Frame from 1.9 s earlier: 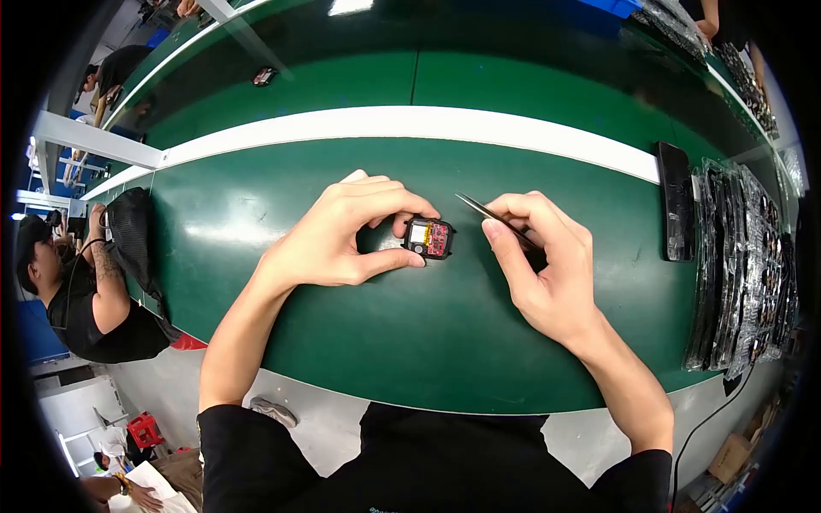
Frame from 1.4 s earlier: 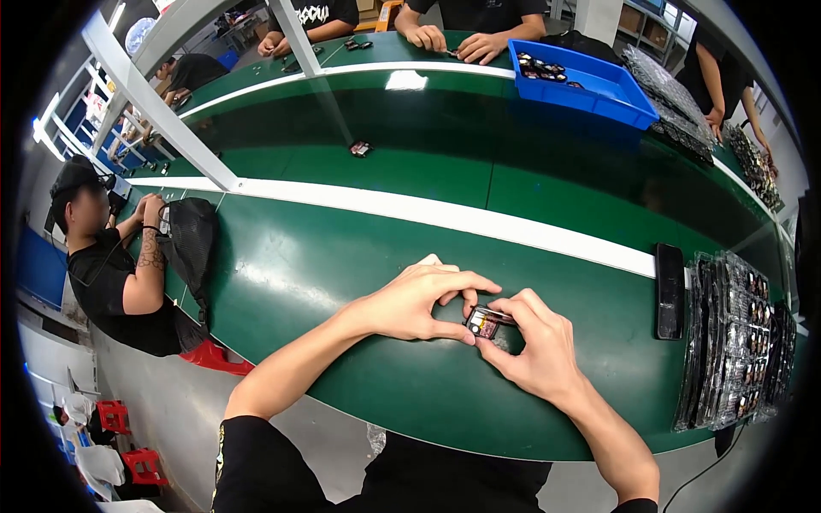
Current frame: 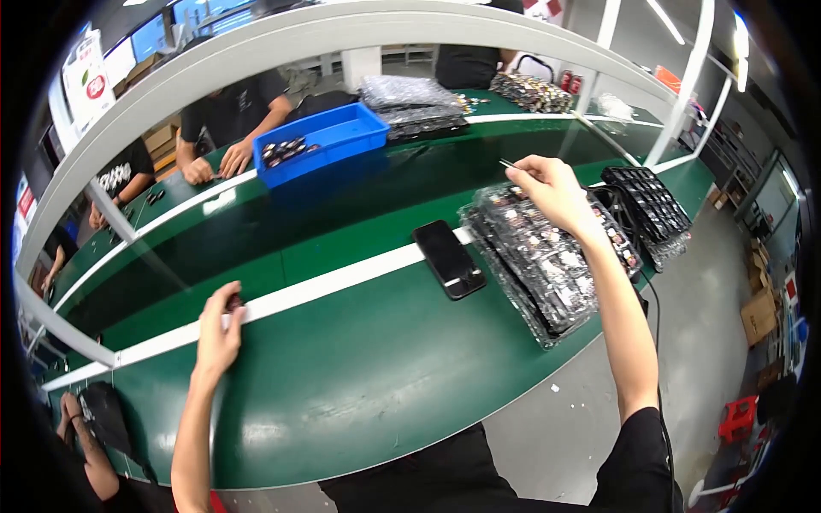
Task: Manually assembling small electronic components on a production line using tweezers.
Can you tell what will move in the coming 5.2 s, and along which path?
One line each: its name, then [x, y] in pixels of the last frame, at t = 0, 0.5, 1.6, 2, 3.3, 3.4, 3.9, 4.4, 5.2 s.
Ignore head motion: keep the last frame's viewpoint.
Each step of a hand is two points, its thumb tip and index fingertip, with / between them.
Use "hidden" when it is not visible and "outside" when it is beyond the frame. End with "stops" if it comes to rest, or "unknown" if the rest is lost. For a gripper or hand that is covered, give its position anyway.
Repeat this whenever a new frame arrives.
metal tweezers: [516, 167] [325, 322] [346, 354] [344, 354] [343, 360] [344, 359] [342, 360] [342, 362] [340, 367]
open black smartwatch case: [233, 304] [291, 353] [293, 356] [296, 355] [291, 361] stops
left hand: [239, 309]/[235, 286] [318, 370]/[298, 326] [319, 385]/[313, 354] [314, 387]/[310, 353] [308, 391]/[308, 362] [310, 391]/[309, 361] [311, 386]/[307, 363] stops
right hand: [510, 176]/[514, 176] [328, 332]/[321, 323] [341, 358]/[334, 354] [340, 359]/[331, 354] [339, 362]/[332, 357] [340, 362]/[332, 358] [339, 363]/[331, 358] [339, 365]/[331, 361] [341, 370]/[332, 364]

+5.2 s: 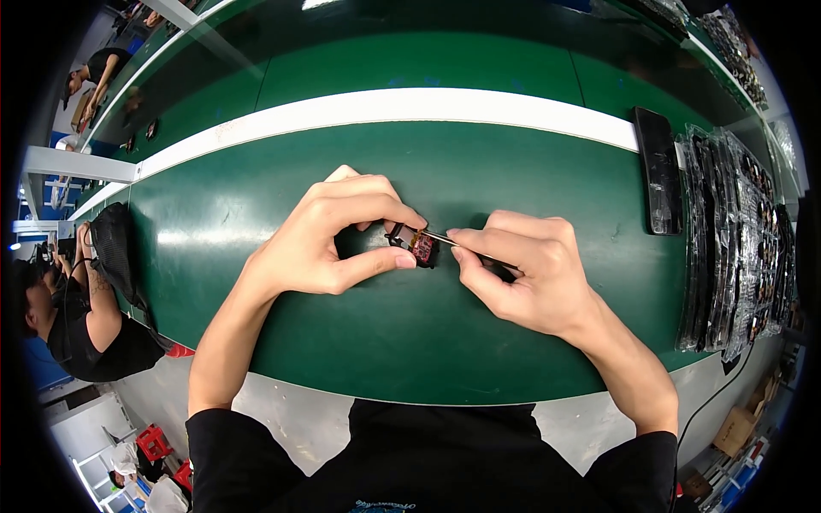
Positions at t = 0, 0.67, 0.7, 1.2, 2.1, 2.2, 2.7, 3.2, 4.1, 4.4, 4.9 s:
metal tweezers: [472, 250] [486, 218] [486, 219] [451, 226] [702, 212] [760, 209] [764, 198] [527, 171] [492, 220] [484, 229] [480, 230]
open black smartwatch case: [414, 244] [422, 240] [423, 240] [434, 244] [683, 212] [747, 200] [757, 197] hidden hidden hidden hidden
open black smartwatch case: [151, 130] [151, 130] [151, 130] [151, 130] [160, 136] [169, 123] [179, 111] [413, 229] [403, 226] [407, 223] [408, 222]
left hand: [408, 268]/[414, 229] [410, 273]/[424, 219] [412, 273]/[426, 219] [399, 263]/[432, 200] [171, 133]/[158, 131] [175, 127]/[166, 117] [187, 110]/[174, 105] [407, 219]/[438, 158] [408, 256]/[420, 203] stops
right hand: [469, 254]/[461, 241] [478, 230]/[472, 212] [477, 229]/[472, 209] [438, 265]/[443, 220] [671, 235]/[695, 204] [739, 214]/[755, 199] [754, 188]/[756, 191] [517, 184]/[500, 163] [480, 223]/[477, 214] [471, 229]/[466, 218] [468, 228]/[462, 218]

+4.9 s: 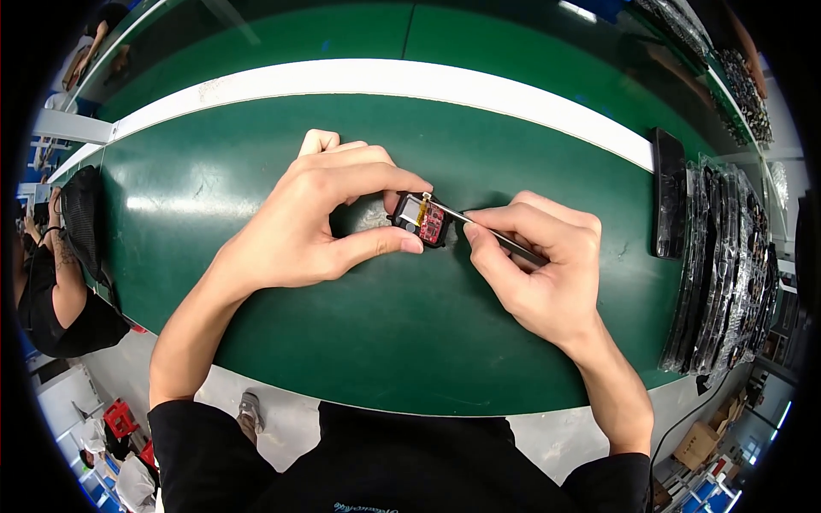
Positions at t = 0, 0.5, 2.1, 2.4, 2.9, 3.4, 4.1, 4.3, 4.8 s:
metal tweezers: [489, 232] [476, 228] [481, 242] [480, 242] [477, 242] [475, 245] [507, 216] [477, 223] [455, 234]
open black smartwatch case: [421, 219] [424, 215] [405, 234] [406, 236] [408, 240] [409, 240] [421, 241] [419, 240] [395, 312]
left hand: [404, 255]/[419, 192] [404, 247]/[410, 191] [393, 259]/[405, 210] [395, 257]/[404, 209] [395, 255]/[403, 220] [383, 257]/[398, 214] [392, 259]/[417, 203] [397, 261]/[420, 205] [386, 268]/[438, 204]
right hand: [475, 229]/[470, 217] [475, 232]/[473, 214] [468, 241]/[460, 222] [467, 242]/[458, 223] [462, 243]/[453, 224] [467, 246]/[460, 232] [497, 220]/[500, 199] [461, 250]/[468, 219] [431, 275]/[445, 226]

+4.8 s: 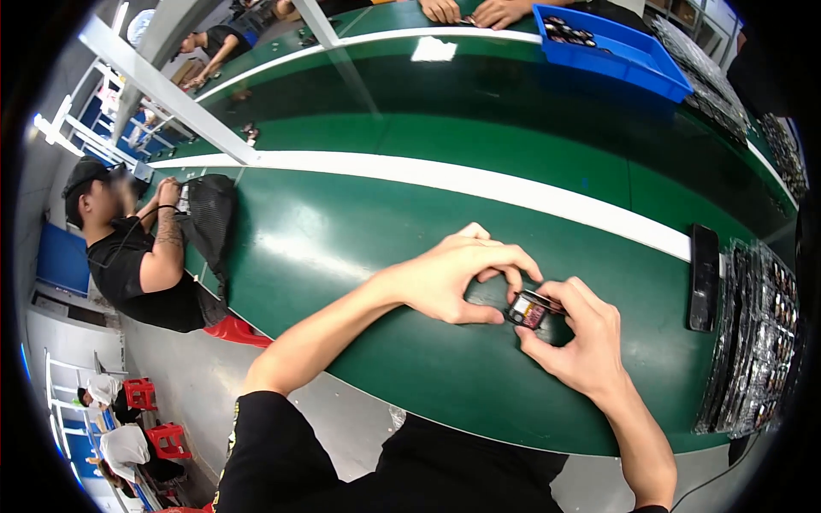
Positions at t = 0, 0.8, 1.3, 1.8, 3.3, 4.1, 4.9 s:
metal tweezers: [544, 301] [573, 302] hidden hidden [600, 264] [613, 259] [576, 255]
open black smartwatch case: [527, 310] [557, 309] [785, 353] hidden hidden hidden hidden
left hand: [492, 322]/[535, 280] [480, 310]/[512, 271] [485, 311]/[513, 278] [514, 305]/[533, 280] [529, 219]/[514, 224] [532, 226]/[521, 227] [282, 128]/[260, 125]
right hand: [523, 330]/[539, 295] [551, 329]/[577, 295] [779, 338]/[788, 340] [768, 333]/[773, 334] [589, 265]/[598, 257] [598, 257]/[604, 254] [566, 257]/[568, 250]

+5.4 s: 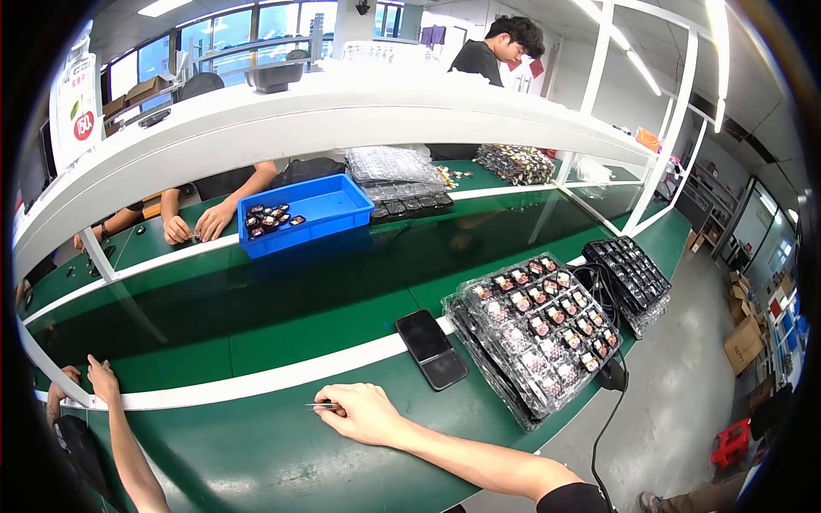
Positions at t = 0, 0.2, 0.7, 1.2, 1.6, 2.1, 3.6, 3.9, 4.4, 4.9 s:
metal tweezers: [326, 405] [322, 407] [329, 390] [326, 404] [328, 414] [331, 427] [330, 429] [329, 433] stops
open black smartwatch case: hidden hidden [302, 422] [300, 428] [301, 427] [301, 434] [296, 438] [296, 441] stops
left hand: [103, 358]/[87, 349] [99, 355]/[86, 340] [297, 436]/[300, 402] [306, 446]/[289, 404] [301, 444]/[291, 414] [300, 452]/[296, 425] [292, 457]/[293, 430] stops
right hand: [319, 412]/[321, 403] [317, 410]/[320, 406] [318, 397]/[326, 395] [324, 405]/[327, 406] [320, 417]/[320, 411] [328, 430]/[331, 429] [325, 433]/[318, 427] [324, 435]/[315, 429] stops

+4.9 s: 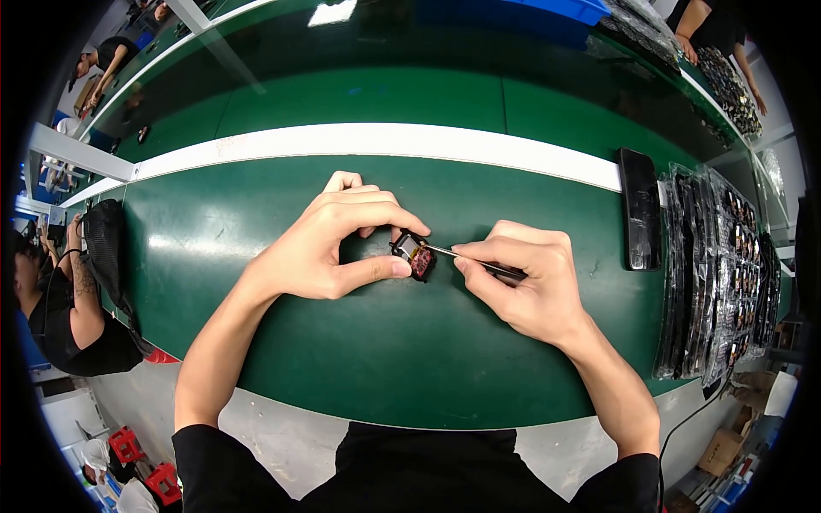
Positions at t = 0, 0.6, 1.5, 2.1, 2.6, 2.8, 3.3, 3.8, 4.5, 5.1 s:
metal tweezers: [475, 262] [474, 262] [472, 263] [473, 265] [487, 234] [496, 218] [466, 240] [473, 253] [744, 312] [731, 328]
open black smartwatch case: [413, 255] [413, 259] [413, 258] [413, 255] [415, 253] [425, 249] [437, 249] [449, 264] [735, 308] [727, 330]
left hand: [397, 279]/[420, 239] [399, 279]/[413, 247] [398, 277]/[412, 244] [398, 279]/[414, 243] [400, 281]/[422, 237] [409, 276]/[433, 233] [418, 281]/[441, 221] [397, 250]/[439, 201] [195, 108]/[179, 93] [215, 98]/[205, 85]
right hand: [466, 263]/[457, 250] [467, 263]/[460, 253] [464, 264]/[455, 251] [462, 264]/[456, 254] [477, 237]/[474, 229] [486, 222]/[485, 205] [450, 276]/[456, 228] [447, 288]/[460, 249] [722, 313]/[744, 308] [725, 318]/[730, 317]

